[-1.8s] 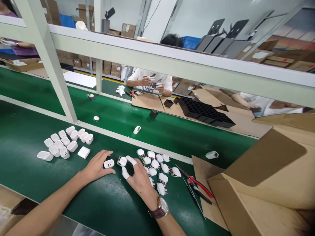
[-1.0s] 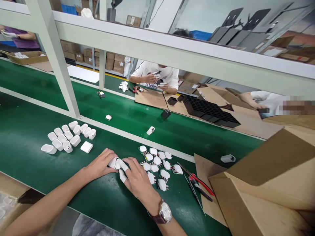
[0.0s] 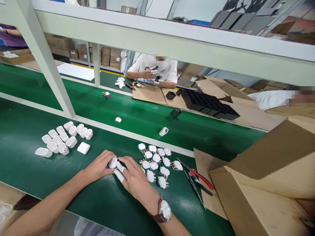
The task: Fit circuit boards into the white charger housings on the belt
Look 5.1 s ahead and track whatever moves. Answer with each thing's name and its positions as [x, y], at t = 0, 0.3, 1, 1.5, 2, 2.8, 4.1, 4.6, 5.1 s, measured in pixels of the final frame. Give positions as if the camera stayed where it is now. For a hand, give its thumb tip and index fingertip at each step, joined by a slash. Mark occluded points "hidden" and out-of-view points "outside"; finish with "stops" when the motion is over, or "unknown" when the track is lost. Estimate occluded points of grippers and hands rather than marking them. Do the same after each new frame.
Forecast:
white charger housing: [113, 163] [110, 167] [105, 169] [112, 165] [118, 114] [137, 126] stops
white charger housing: [84, 148] [84, 148] [84, 148] [84, 148] [84, 148] [102, 145] [111, 160] stops
circuit board with white cap: [118, 120] [118, 120] [118, 120] [137, 126] [141, 133] [126, 165] [113, 163] [104, 160] [104, 158]
left hand: [116, 168]/[118, 159] [116, 168]/[117, 160] [116, 170]/[117, 162] [115, 165]/[114, 169] [115, 116]/[115, 118] [102, 152]/[105, 139] [110, 165]/[116, 153] stops
right hand: [120, 170]/[116, 168] [115, 171]/[113, 164] [118, 164]/[114, 159] [137, 128]/[136, 127] [136, 134]/[135, 133] [124, 166]/[119, 163] [123, 167]/[117, 159] [125, 167]/[120, 170] [125, 167]/[121, 170]

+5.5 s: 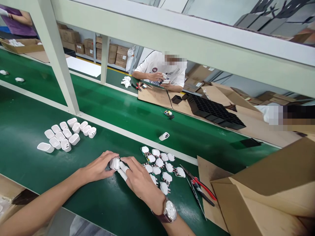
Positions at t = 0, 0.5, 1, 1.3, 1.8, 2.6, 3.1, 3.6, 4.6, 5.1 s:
white charger housing: [114, 164] [112, 165] [113, 165] [117, 165] [126, 167] [136, 118] [156, 131] stops
white charger housing: [92, 132] [92, 132] [92, 132] [92, 132] [92, 132] [94, 132] [95, 131] [120, 159] [119, 162] [120, 162]
circuit board with white cap: [145, 150] [145, 150] [145, 150] [145, 150] [145, 150] [144, 148] [130, 155] [130, 162] [125, 162] [124, 162]
left hand: [113, 169]/[119, 156] [112, 172]/[117, 154] [110, 170]/[117, 153] [111, 167]/[117, 153] [118, 167]/[118, 170] [122, 117]/[119, 116] [95, 136]/[93, 136] [120, 168]/[122, 150] [119, 165]/[124, 151] [119, 166]/[124, 153]
right hand: [128, 170]/[123, 173] [114, 173]/[112, 162] [116, 170]/[111, 162] [118, 168]/[115, 161] [124, 169]/[121, 162] [145, 150]/[145, 149] [134, 162]/[134, 158] [136, 168]/[130, 165] [137, 167]/[131, 169] [134, 166]/[130, 170]

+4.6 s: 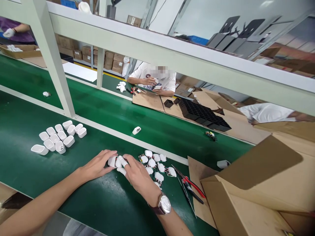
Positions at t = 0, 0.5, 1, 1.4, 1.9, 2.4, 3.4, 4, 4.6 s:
white charger housing: [112, 161] [112, 161] [115, 161] [115, 162] [119, 162] [135, 157] [158, 135] stops
white charger housing: [82, 132] [82, 132] [82, 132] [82, 132] [82, 132] [82, 132] [88, 132] [116, 157] [117, 160]
circuit board with white cap: hidden hidden hidden hidden hidden [137, 178] [124, 168] [127, 170] [123, 171]
left hand: [112, 166]/[117, 152] [112, 167]/[118, 153] [113, 169]/[118, 154] [112, 169]/[117, 156] [114, 169]/[117, 162] [116, 151]/[112, 155] [89, 134]/[85, 137] [115, 166]/[115, 159] [114, 167]/[118, 153]
right hand: [130, 167]/[124, 169] [127, 166]/[123, 170] [125, 168]/[120, 163] [119, 170]/[116, 161] [125, 170]/[121, 163] [146, 180]/[143, 174] [129, 177]/[127, 176] [135, 144]/[137, 143] [128, 177]/[123, 167]

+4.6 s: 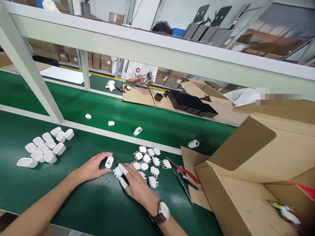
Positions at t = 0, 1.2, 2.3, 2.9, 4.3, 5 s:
white charger housing: [109, 162] [104, 167] [110, 121] stops
white charger housing: [69, 134] [69, 134] [69, 134] [80, 134] [102, 175] [101, 175]
circuit board with white cap: hidden hidden hidden [115, 184] [108, 177] [105, 174]
left hand: [109, 169]/[112, 154] [109, 170]/[114, 164] [96, 123]/[95, 118] [82, 137]/[81, 141] [104, 181]/[108, 167] [104, 180]/[107, 165]
right hand: [123, 177]/[117, 167] [115, 172]/[112, 163] [117, 133]/[117, 126] [118, 184]/[110, 181] [116, 182]/[111, 184] [114, 181]/[111, 186]

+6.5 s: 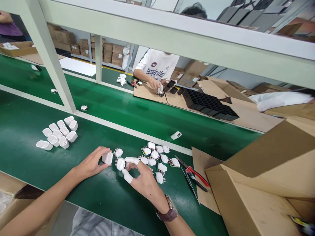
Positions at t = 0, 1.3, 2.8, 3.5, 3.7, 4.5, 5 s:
white charger housing: [107, 157] [106, 161] [108, 164] [118, 166] [120, 133] [149, 121] [149, 121]
white charger housing: [73, 125] [73, 125] [73, 125] [73, 125] [73, 125] [74, 125] [110, 143]
circuit board with white cap: [84, 108] [84, 108] [84, 108] [129, 124] [131, 125] [130, 148] [129, 168]
left hand: [108, 163]/[110, 150] [112, 168]/[115, 155] [109, 171]/[115, 153] [111, 169]/[112, 173] [111, 140]/[111, 142] [82, 123]/[76, 123] [110, 146]/[107, 148]
right hand: [126, 170]/[124, 161] [121, 169]/[117, 163] [115, 172]/[109, 164] [130, 126]/[133, 121] [131, 128]/[131, 128] [120, 157]/[121, 157] [125, 155]/[123, 148]

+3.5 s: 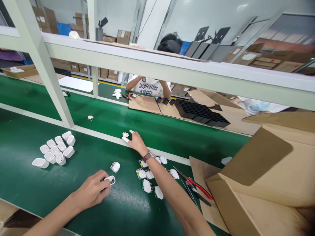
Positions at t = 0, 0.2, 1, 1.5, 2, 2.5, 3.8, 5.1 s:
white charger housing: [110, 180] [111, 149] [136, 137] [136, 137] [136, 137] [136, 137] [136, 137] hidden
white charger housing: [71, 140] [71, 140] [71, 139] [106, 156] [107, 167] [108, 171] [108, 172] [103, 173]
circuit board with white cap: [125, 136] [127, 137] [126, 161] [126, 183] [126, 183] [126, 183] hidden hidden
left hand: [108, 184]/[109, 189] [107, 153]/[107, 155] [79, 136]/[74, 137] [106, 159]/[104, 161] [111, 174]/[111, 156] [114, 175]/[111, 169] [112, 172]/[111, 169] [106, 179]/[110, 170]
right hand: [126, 137]/[129, 132] [128, 139]/[127, 139] [117, 171]/[119, 171] [122, 168]/[119, 161] [119, 174]/[116, 162] [118, 178]/[117, 166] [117, 179]/[110, 173] [114, 153]/[110, 151]

